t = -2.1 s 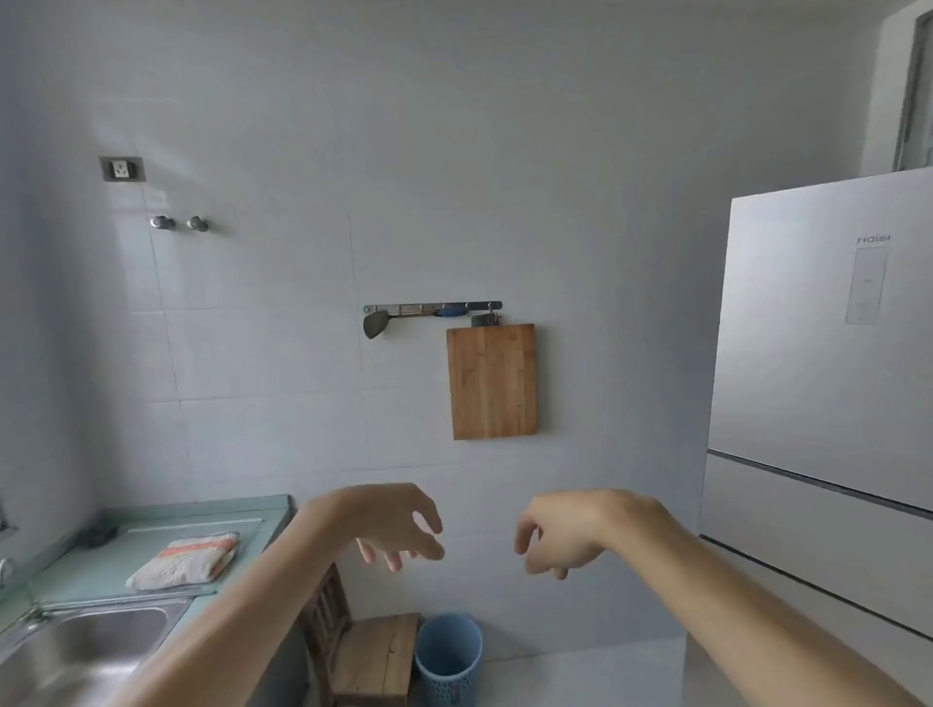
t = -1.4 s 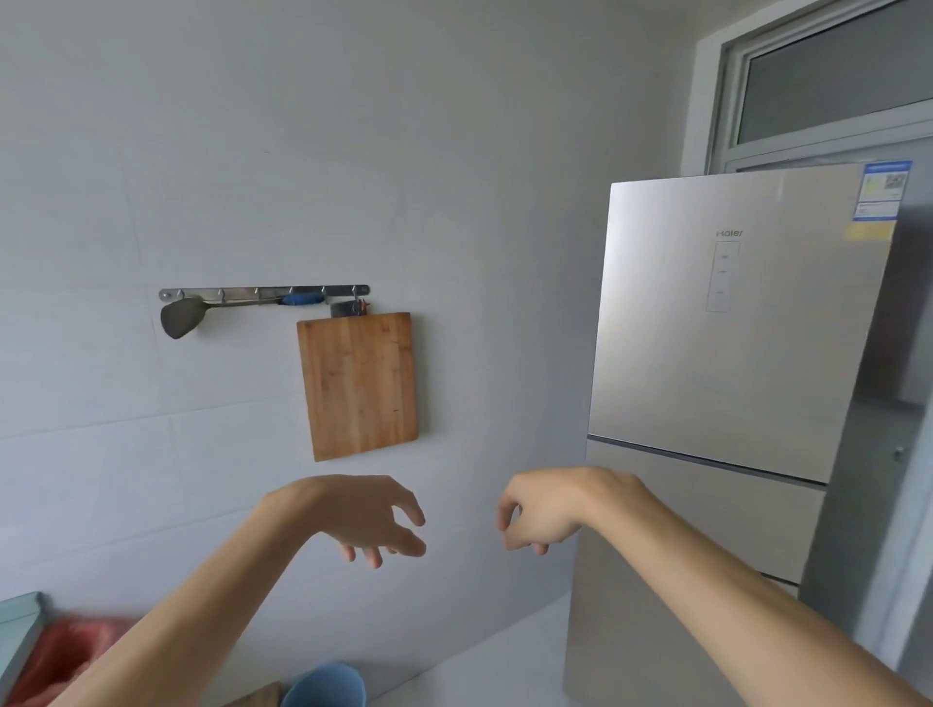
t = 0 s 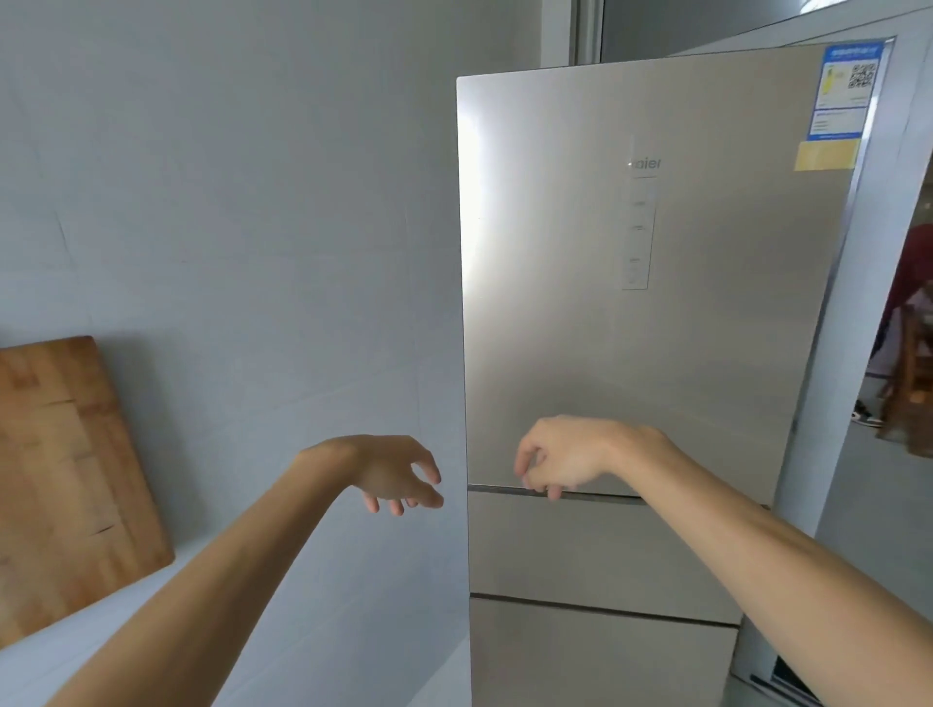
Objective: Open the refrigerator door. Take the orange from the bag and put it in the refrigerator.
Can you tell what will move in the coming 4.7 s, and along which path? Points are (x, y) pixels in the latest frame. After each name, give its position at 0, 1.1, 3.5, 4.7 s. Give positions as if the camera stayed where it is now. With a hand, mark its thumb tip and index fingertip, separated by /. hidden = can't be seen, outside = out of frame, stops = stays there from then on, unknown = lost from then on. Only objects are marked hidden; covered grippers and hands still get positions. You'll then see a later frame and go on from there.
upper refrigerator door: (644, 284) (605, 280) outside hidden
left hand: (443, 498)/(442, 482) (491, 371)/(475, 371) (524, 687)/(522, 693) outside
right hand: (528, 478)/(523, 480) (462, 321)/(464, 322) outside outside

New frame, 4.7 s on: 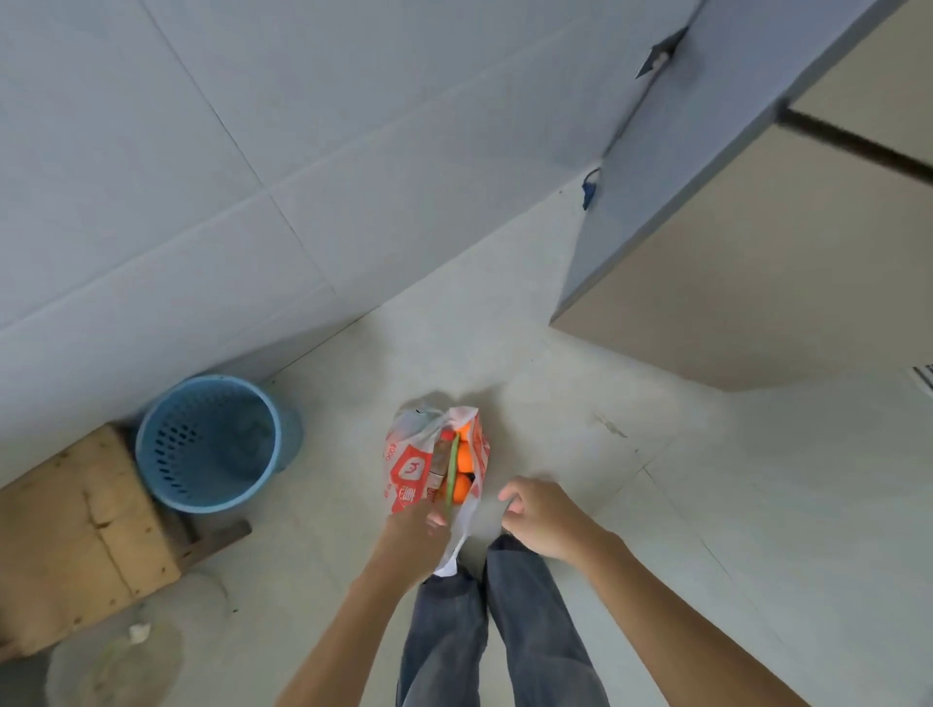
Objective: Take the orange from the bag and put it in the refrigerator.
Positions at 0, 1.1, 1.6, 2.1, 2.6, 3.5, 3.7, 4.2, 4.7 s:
small orange: (459, 488) (454, 479) (439, 478) (419, 428) (593, 120) hidden hidden hidden hidden
orange: (466, 456) (463, 457) (469, 462) (513, 406) (875, 200) hidden hidden hidden hidden
left hand: (437, 524)/(445, 521) (465, 488)/(440, 480) (465, 479)/(420, 480) (456, 447)/(401, 419) (676, 202)/(544, 99) unknown
right hand: (510, 511)/(502, 495) (453, 467)/(474, 443) (457, 468)/(478, 449) (501, 419)/(522, 390) (851, 250)/(892, 154) unknown

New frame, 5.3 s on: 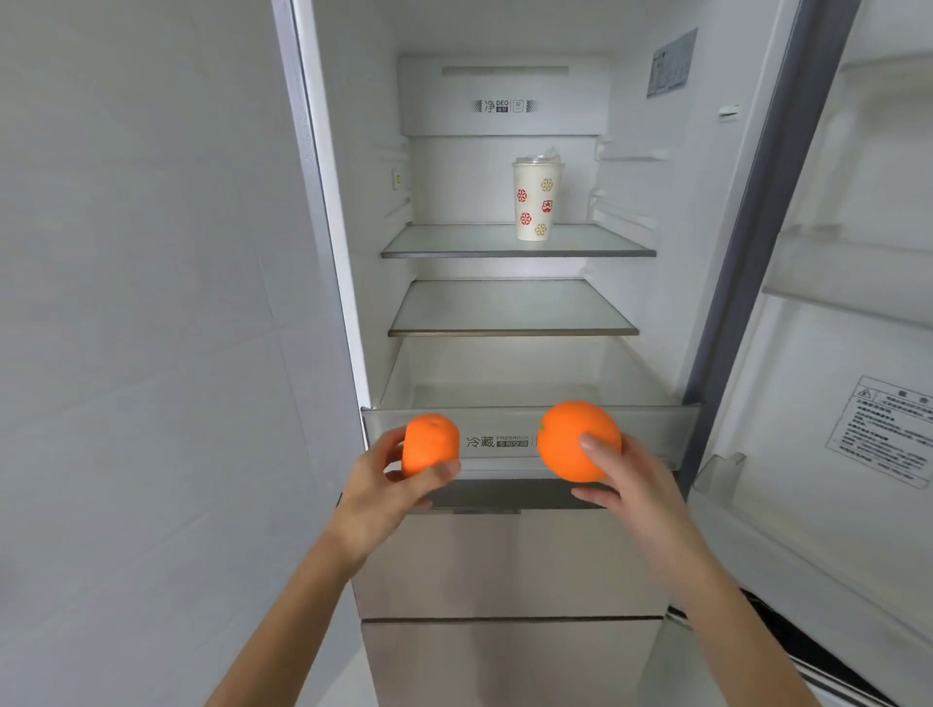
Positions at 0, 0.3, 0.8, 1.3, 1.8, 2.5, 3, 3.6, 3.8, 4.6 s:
small orange: (430, 446) (417, 379) (429, 386) (428, 394) (429, 384) stops
orange: (579, 442) (505, 368) (475, 396) (458, 382) (470, 378) stops
left hand: (458, 468)/(429, 431) (444, 402)/(417, 351) (430, 395)/(438, 355) (424, 398)/(429, 350) (435, 394)/(432, 374) (103, 590)/(124, 585) outside outside outside outside
right hand: (576, 439)/(579, 432) (498, 365)/(521, 345) (474, 397)/(481, 377) (459, 387)/(456, 347) (477, 393)/(473, 357) (263, 501)/(257, 484) outside outside outside outside

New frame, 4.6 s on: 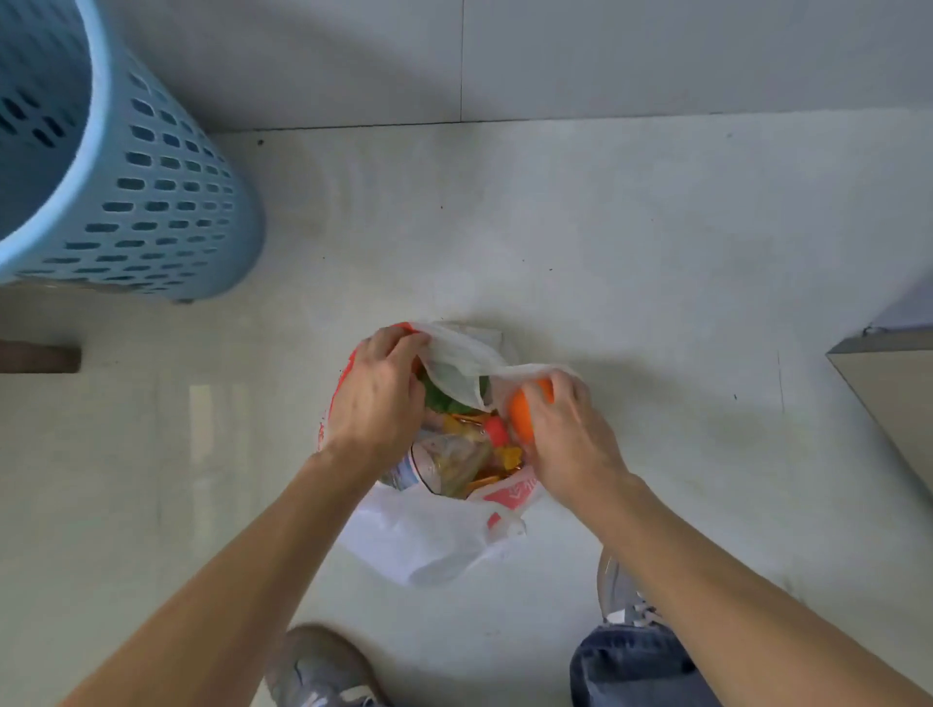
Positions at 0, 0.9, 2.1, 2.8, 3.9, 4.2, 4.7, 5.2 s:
orange: (529, 411) (583, 498) hidden hidden hidden hidden hidden hidden
left hand: (410, 381)/(418, 338) (423, 536)/(358, 373) unknown
right hand: (530, 453)/(526, 385) (538, 599)/(633, 443) unknown

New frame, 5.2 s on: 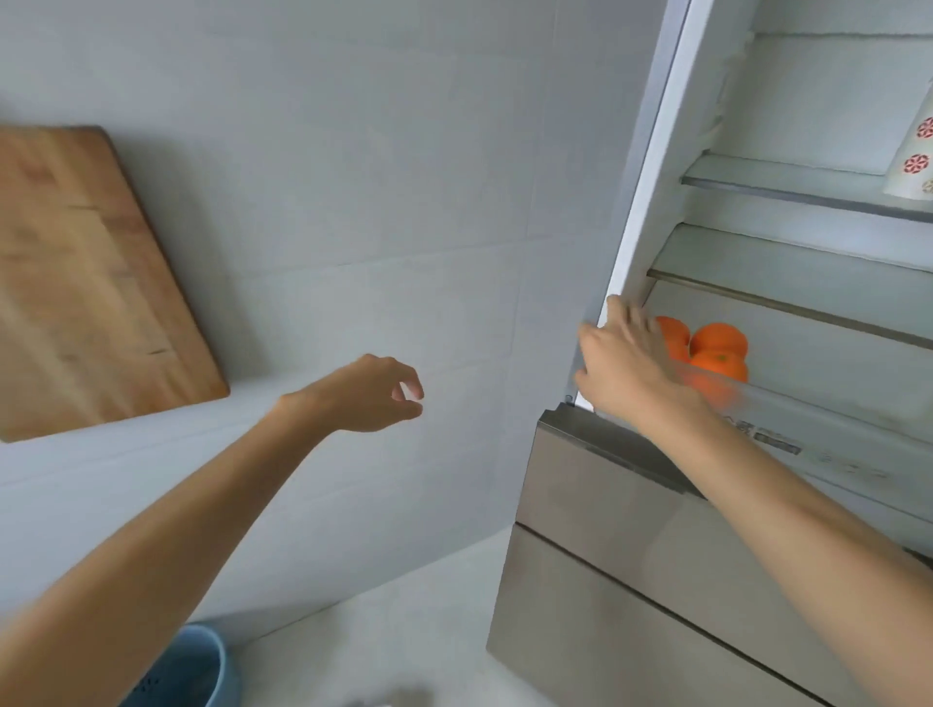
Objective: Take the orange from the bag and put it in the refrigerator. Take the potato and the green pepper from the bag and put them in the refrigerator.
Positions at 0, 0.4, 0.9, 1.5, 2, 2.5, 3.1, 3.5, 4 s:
yellow-brown potato: hidden outside outside outside outside outside outside outside (208, 560)
green bell pepper: hidden outside outside outside outside outside outside (282, 665) (291, 538)
left hand: (420, 404)/(423, 403) (224, 509)/(232, 502) (204, 674)/(214, 669) outside outside outside outside outside/(240, 691) (240, 581)/(207, 525)
right hand: (595, 365)/(597, 351) (351, 490)/(353, 475) (277, 650)/(273, 654) outside outside outside outside (272, 699)/(281, 646) (275, 574)/(296, 524)

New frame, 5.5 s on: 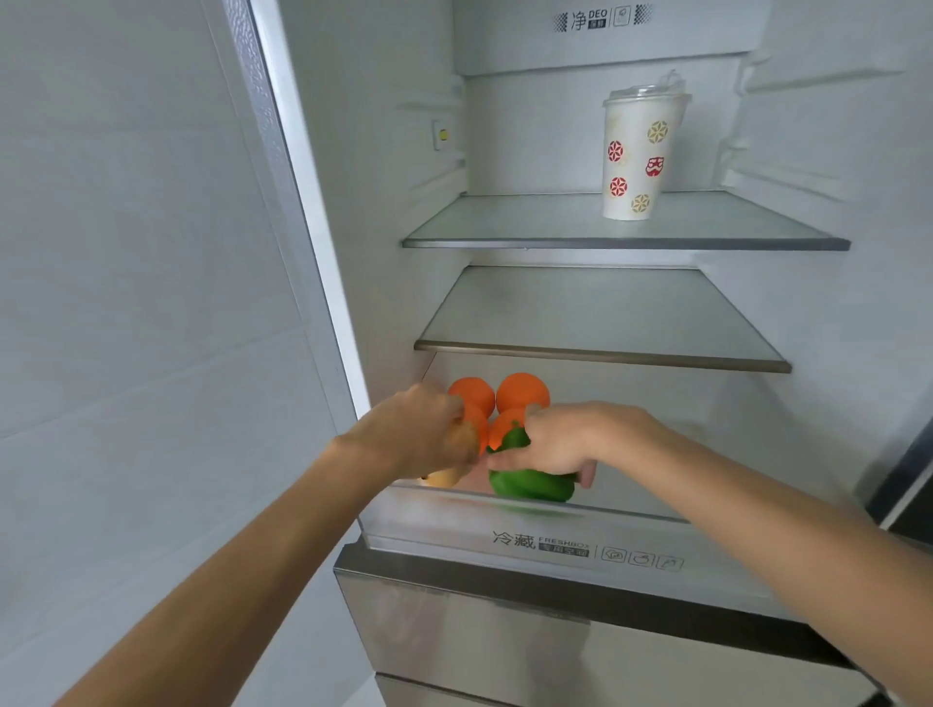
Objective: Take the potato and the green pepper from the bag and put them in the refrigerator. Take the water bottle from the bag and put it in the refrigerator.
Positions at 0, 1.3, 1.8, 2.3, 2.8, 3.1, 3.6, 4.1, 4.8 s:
yellow-brown potato: (448, 459) (431, 494) hidden hidden hidden hidden hidden hidden hidden
green bell pepper: (531, 469) (507, 497) hidden hidden hidden hidden hidden hidden hidden
left hand: (470, 436)/(447, 440) (386, 440)/(390, 433) (16, 644)/(27, 625) outside outside outside outside outside outside
right hand: (484, 462)/(532, 428) (466, 431)/(475, 409) (113, 592)/(151, 551) outside outside outside outside outside outside

